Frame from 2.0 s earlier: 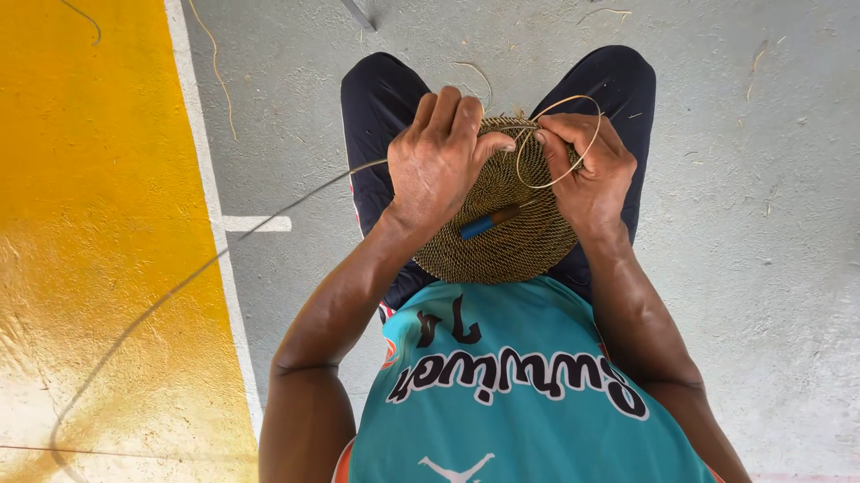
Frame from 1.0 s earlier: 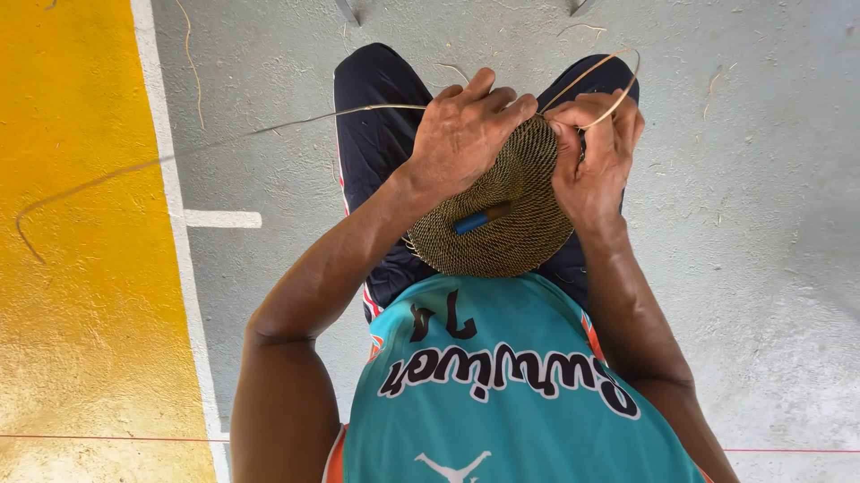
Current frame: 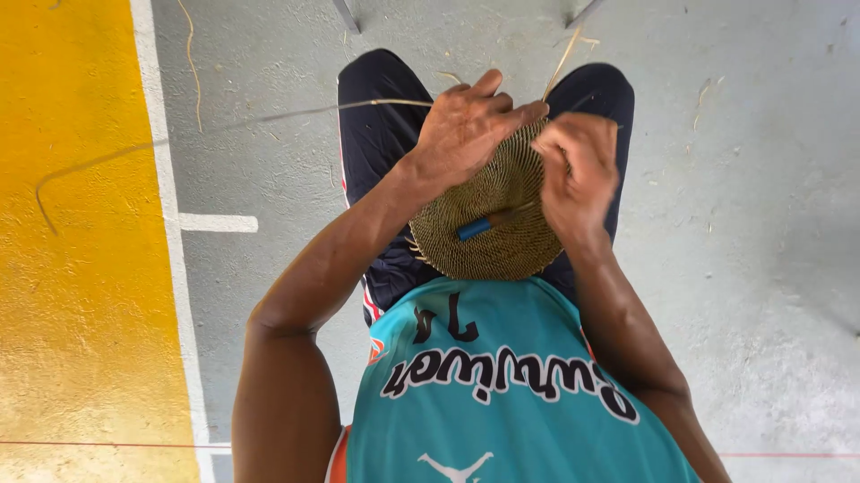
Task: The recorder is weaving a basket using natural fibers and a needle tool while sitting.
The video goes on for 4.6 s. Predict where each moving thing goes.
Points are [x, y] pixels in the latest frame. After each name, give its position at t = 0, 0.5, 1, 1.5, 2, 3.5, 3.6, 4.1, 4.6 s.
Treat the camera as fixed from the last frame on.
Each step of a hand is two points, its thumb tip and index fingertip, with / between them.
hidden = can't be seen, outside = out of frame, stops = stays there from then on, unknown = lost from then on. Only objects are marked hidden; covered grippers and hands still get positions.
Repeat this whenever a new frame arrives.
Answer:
light tan weaving strand: [567, 51] [648, 170] [555, 180] [587, 176] [587, 176] [549, 69] [549, 35] [540, 49] hidden
long dark fiber strand: [222, 129] [228, 122] [227, 120] [237, 117] [228, 114] [223, 111] [234, 111] [205, 131] [219, 130]
left hand: [504, 121]/[540, 106] [511, 124]/[540, 113] [510, 129]/[533, 109] [505, 127]/[529, 98] [504, 129]/[528, 99] [509, 123]/[533, 111] [511, 122]/[531, 109] [502, 115]/[526, 97] [496, 115]/[522, 96]
right hand: [551, 139]/[552, 139] [808, 257]/[772, 219] [590, 103]/[594, 87] [565, 100]/[569, 94] [560, 104]/[564, 98] [553, 119]/[558, 107] [531, 136]/[536, 125] [567, 123]/[577, 116] [676, 167]/[655, 146]

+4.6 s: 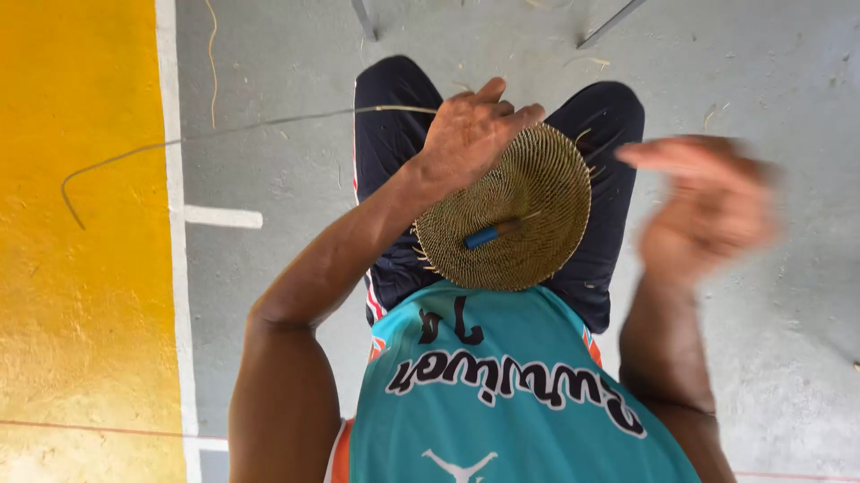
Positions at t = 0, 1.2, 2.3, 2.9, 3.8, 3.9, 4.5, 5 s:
light tan weaving strand: hidden [578, 173] [581, 135] [574, 81] [524, 185] [540, 217] [561, 162] [588, 158]
long dark fiber strand: [235, 129] [270, 124] [272, 107] [244, 121] [243, 125] [240, 137] [248, 38] [265, 74]
left hand: [506, 122]/[532, 105] [509, 131]/[533, 99] [527, 130]/[525, 121] [520, 135]/[544, 117] [516, 124]/[527, 117] [513, 116]/[519, 113] [540, 126]/[555, 112] [527, 130]/[554, 97]
right hand: [685, 176]/[665, 155] [558, 108]/[562, 101] [541, 151]/[554, 139] [551, 111]/[554, 110] [524, 232]/[522, 229] [537, 276]/[538, 282] [587, 120]/[589, 109] [569, 112]/[575, 106]

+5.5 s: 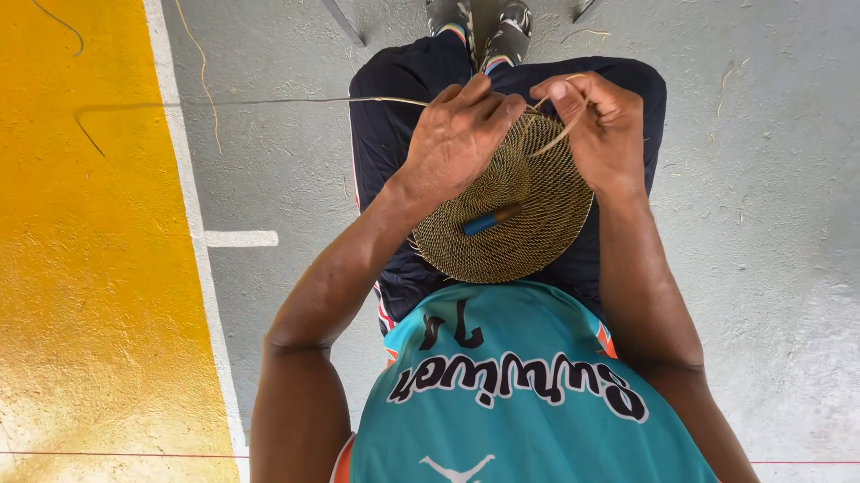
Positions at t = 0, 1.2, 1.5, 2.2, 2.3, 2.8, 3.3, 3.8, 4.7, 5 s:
round woven basket: [504, 199] [507, 214] [508, 214] [501, 209] [500, 214] [505, 218] [512, 215] [515, 213] [507, 212] [501, 214]
light tan weaving strand: [570, 125] [568, 151] [572, 149] [583, 137] [575, 147] [540, 146] [534, 142] stops
long dark fiber strand: [235, 102] [189, 173] [167, 231] [173, 230] [169, 233] [236, 242] [225, 281] [256, 330] [293, 195] [305, 193]
left hand: [500, 119]/[512, 101] [492, 162]/[461, 160] [471, 153]/[435, 151] [474, 167]/[445, 160] [469, 162]/[440, 158] [476, 174]/[447, 170] [479, 182]/[459, 182] [481, 179]/[459, 191] [516, 133]/[512, 123] [509, 139]/[514, 126]
right hand: [546, 90]/[536, 93] [540, 138]/[555, 136] [527, 143]/[558, 139] [521, 135]/[541, 127] [517, 140]/[539, 127] [499, 153]/[520, 135] [495, 151]/[513, 139] [488, 155]/[508, 139] [565, 157]/[571, 139] [515, 168]/[528, 150]

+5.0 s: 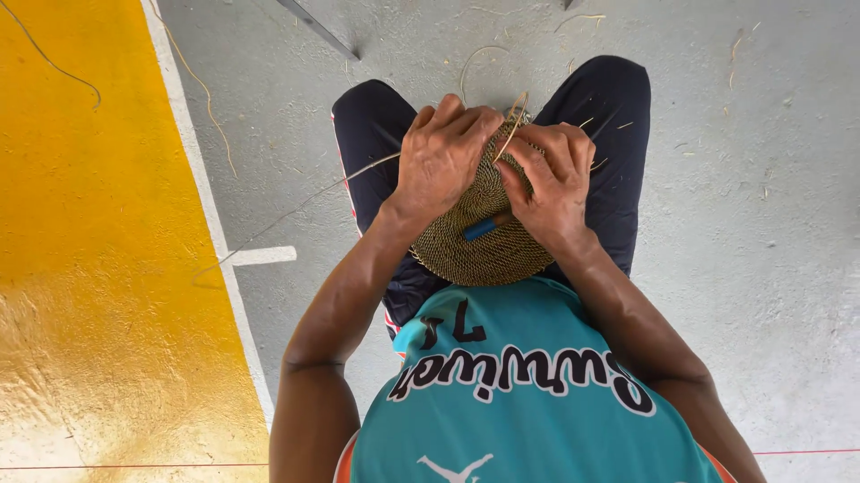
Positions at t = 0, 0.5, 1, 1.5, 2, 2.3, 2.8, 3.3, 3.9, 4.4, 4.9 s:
round woven basket: [489, 208] [490, 205] [510, 208] [498, 202] stops
light tan weaving strand: [513, 129] [549, 108] [532, 55] [517, 69] [621, 155] [547, 140] [565, 130] [566, 131] [564, 131] [554, 123] [546, 88]
long dark fiber strand: [296, 208] [293, 229] [284, 224] [295, 221] [288, 209] [253, 221] [283, 214] [290, 213] [291, 211] [293, 217] [286, 214]
left hand: [489, 132]/[492, 119] [498, 133]/[495, 124] [502, 127]/[525, 113] [496, 116]/[513, 97] [489, 107]/[503, 96] [498, 126]/[508, 96] [500, 124]/[504, 97] [498, 124]/[503, 98] [497, 120]/[501, 97] [496, 119]/[495, 96] [501, 116]/[494, 112]
right hand: [499, 160]/[506, 141] [522, 150]/[528, 144] [531, 62]/[536, 65] [516, 129]/[515, 126] [651, 109]/[656, 101] [543, 96]/[535, 89] [532, 94]/[534, 87] [530, 94]/[533, 87] [528, 93]/[532, 87] [519, 98]/[519, 95] [572, 100]/[569, 95]

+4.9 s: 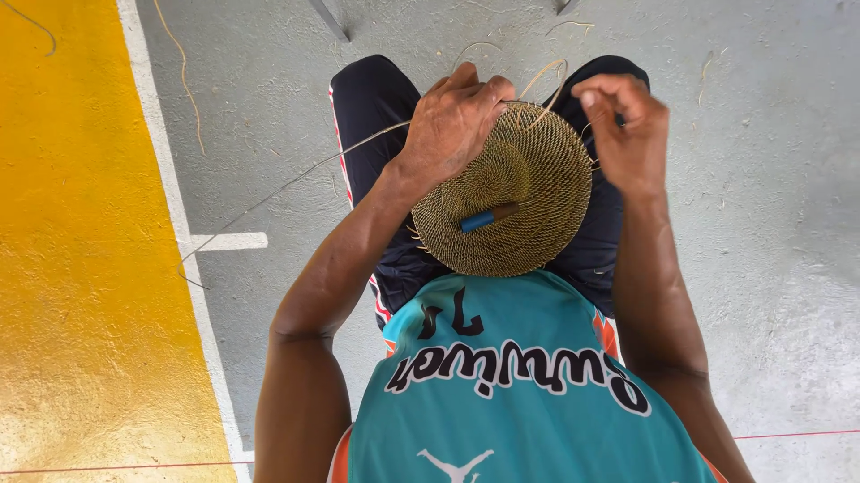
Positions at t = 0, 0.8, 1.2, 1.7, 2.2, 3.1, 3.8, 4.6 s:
light tan weaving strand: [556, 83] [558, 64] [549, 35] [512, 66] [521, 53] [558, 102] [578, 117] [572, 88]
long dark fiber strand: [275, 192] [271, 189] [247, 190] [267, 197] [269, 193] [270, 149] [278, 173] [257, 151]
left hand: [509, 108]/[502, 103] [509, 108]/[503, 100] [509, 110]/[511, 101] [505, 109]/[517, 94] [499, 104]/[512, 93] [521, 91]/[523, 80] [510, 108]/[526, 61] [517, 108]/[517, 94]
right hand: [580, 98]/[577, 93] [516, 118]/[524, 109] [532, 82]/[537, 83] [517, 117]/[520, 109] [554, 141]/[552, 126] [598, 63]/[598, 52] [546, 82]/[554, 75] [520, 120]/[531, 114]

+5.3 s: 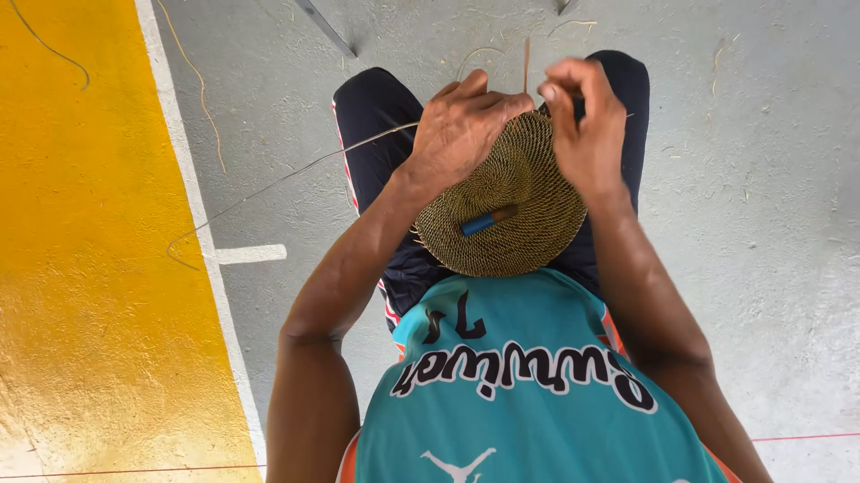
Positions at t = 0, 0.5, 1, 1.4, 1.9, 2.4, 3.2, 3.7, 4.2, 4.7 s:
light tan weaving strand: [527, 64] [516, 133] [533, 162] [568, 127] [580, 125] [578, 126] [575, 121] [577, 125] [564, 118] [574, 122]
long dark fiber strand: [269, 185] [276, 190] [285, 175] [238, 152] [270, 164] [272, 153] [257, 158] [268, 158] [272, 159] [285, 159]
left hand: [510, 117]/[526, 99] [514, 109]/[519, 99] [511, 106]/[513, 95] [518, 116]/[526, 94] [504, 115]/[519, 92] [504, 115]/[520, 86] [507, 109]/[521, 75] [508, 115]/[520, 79] [510, 114]/[522, 80] [499, 132]/[477, 112]
right hand: [536, 100]/[538, 90] [514, 169]/[515, 172] [564, 181]/[573, 178] [548, 91]/[548, 81] [543, 93]/[550, 88] [543, 94]/[548, 89] [528, 98]/[528, 99] [528, 102]/[525, 101] [527, 100]/[526, 108] [547, 132]/[553, 122]

